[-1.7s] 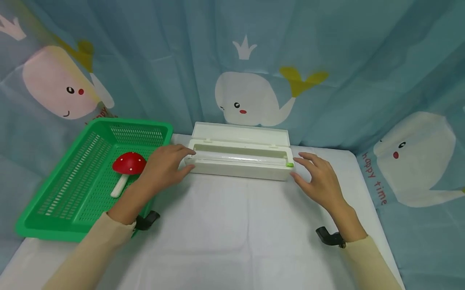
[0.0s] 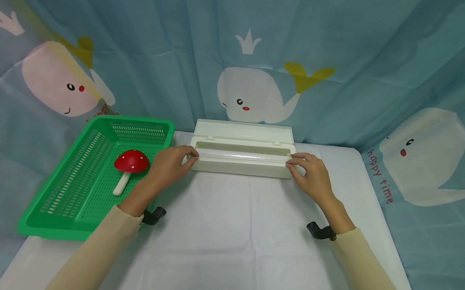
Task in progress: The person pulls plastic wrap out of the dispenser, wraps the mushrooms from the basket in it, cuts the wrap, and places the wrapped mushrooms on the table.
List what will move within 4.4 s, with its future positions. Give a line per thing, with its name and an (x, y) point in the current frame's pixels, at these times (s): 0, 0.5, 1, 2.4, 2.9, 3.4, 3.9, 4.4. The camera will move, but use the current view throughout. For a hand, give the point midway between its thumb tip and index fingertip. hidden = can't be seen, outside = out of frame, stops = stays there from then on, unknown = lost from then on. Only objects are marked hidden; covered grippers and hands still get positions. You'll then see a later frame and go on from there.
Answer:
left hand: (191, 160) (191, 156) (189, 152) (187, 147) stops
right hand: (284, 166) (285, 163) (288, 159) (292, 153) (292, 152) (291, 152) (293, 153) (296, 153)

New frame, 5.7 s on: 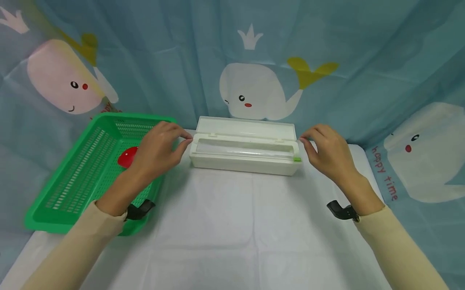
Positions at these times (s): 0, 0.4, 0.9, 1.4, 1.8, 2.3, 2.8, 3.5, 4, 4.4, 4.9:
left hand: (184, 141) (183, 141) (183, 140) (182, 140) (183, 136) (183, 132) (182, 131) (182, 129) (184, 126) (179, 127) (176, 128)
right hand: (301, 140) (301, 136) (303, 136) (303, 134) (307, 137) (307, 133) (307, 132) (311, 130) (313, 128) (316, 129) (319, 129)

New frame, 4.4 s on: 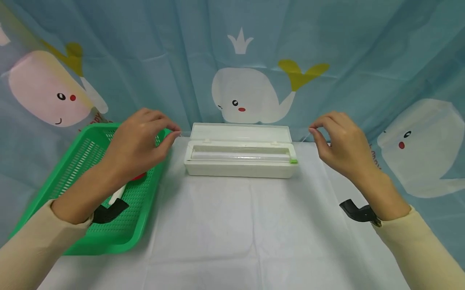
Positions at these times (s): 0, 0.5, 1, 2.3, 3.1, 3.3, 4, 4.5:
left hand: (171, 134) (168, 135) (167, 135) (159, 133) (154, 129) (152, 128) (147, 122) unknown
right hand: (310, 130) (314, 130) (317, 129) (323, 125) (328, 122) (329, 120) (334, 116) unknown

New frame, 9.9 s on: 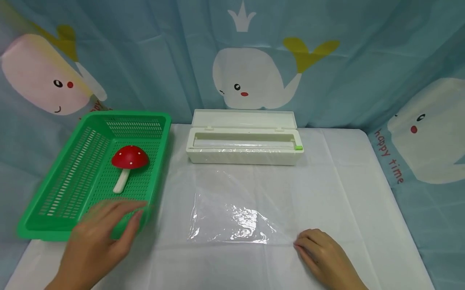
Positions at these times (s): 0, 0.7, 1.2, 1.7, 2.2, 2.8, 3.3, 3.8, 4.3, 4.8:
red-capped toy mushroom: (129, 162) (129, 162) (129, 162) (129, 162) (130, 161) (132, 161) (131, 161) (127, 160) (118, 154) (123, 146)
left hand: (138, 213) (107, 170) (112, 171) (114, 165) (124, 154) (129, 155) (127, 154) (121, 153) (112, 146) (119, 140)

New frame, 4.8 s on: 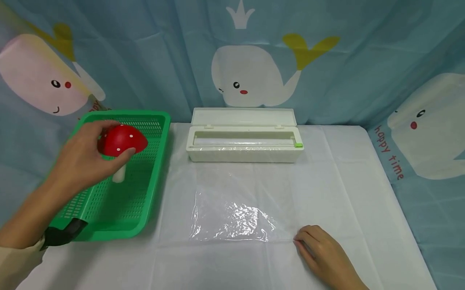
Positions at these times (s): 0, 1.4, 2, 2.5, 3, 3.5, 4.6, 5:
red-capped toy mushroom: (123, 146) (209, 179) (247, 196) (256, 196) (261, 196) (262, 197) (260, 200) (260, 200)
left hand: (118, 140) (209, 184) (247, 203) (256, 201) (259, 202) (260, 202) (200, 246) (197, 247)

